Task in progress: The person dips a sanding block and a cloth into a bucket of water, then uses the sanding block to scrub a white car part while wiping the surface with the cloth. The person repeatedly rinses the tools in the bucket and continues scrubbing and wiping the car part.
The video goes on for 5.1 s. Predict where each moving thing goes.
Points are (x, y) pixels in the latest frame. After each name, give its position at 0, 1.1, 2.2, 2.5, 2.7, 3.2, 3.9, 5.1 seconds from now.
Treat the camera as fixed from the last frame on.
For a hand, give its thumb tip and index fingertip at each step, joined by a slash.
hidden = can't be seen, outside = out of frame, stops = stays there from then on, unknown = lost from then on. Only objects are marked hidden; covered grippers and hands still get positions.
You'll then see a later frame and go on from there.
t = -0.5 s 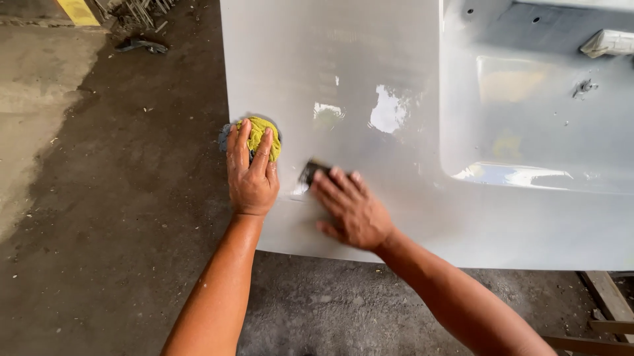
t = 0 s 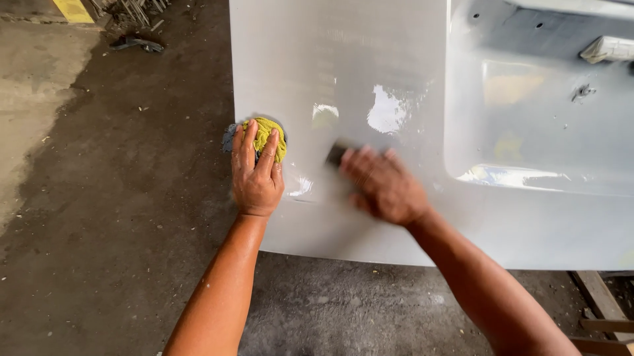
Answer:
yellow and grey cloth: (263, 139) (242, 158) (235, 162) (243, 161) (246, 161) (246, 161) (249, 154) (267, 170)
dark sanding block: (343, 156) (319, 99) (341, 128) (349, 139) (337, 157) (336, 187) (307, 172) (429, 179)
left hand: (276, 160)/(277, 130) (260, 167)/(241, 146) (251, 170)/(235, 152) (262, 170)/(248, 151) (266, 172)/(254, 150) (265, 171)/(252, 150) (266, 166)/(255, 145) (276, 182)/(276, 165)
right hand: (347, 201)/(340, 163) (309, 157)/(308, 114) (333, 181)/(340, 137) (338, 189)/(348, 143) (346, 189)/(340, 158) (342, 236)/(335, 195) (309, 221)/(305, 181) (411, 215)/(423, 187)

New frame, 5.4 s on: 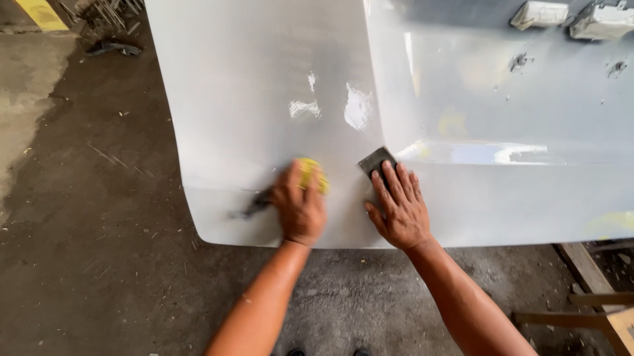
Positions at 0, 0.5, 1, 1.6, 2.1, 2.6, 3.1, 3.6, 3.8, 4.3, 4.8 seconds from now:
yellow and grey cloth: (308, 178) (271, 168) (288, 146) (307, 145) (301, 149) (304, 150) (273, 150) (328, 37) (372, 184) (364, 115) (377, 210)
dark sanding block: (378, 164) (448, 175) (374, 184) (352, 141) (346, 148) (334, 175) (317, 186) (423, 179) (434, 188) (437, 204) (518, 251)
left hand: (319, 188)/(317, 168) (286, 172)/(266, 157) (305, 155)/(285, 130) (321, 157)/(309, 133) (315, 164)/(305, 136) (318, 162)/(307, 138) (286, 158)/(266, 138) (337, 65)/(333, 21) (365, 199)/(389, 184) (371, 136)/(385, 102) (361, 209)/(394, 211)
right hand: (369, 204)/(377, 171) (426, 213)/(446, 181) (381, 219)/(378, 195) (337, 187)/(352, 146) (356, 193)/(348, 154) (352, 206)/(336, 169) (342, 218)/(320, 191) (411, 196)/(427, 174) (417, 200)/(454, 168) (431, 218)/(455, 192) (510, 261)/(509, 251)

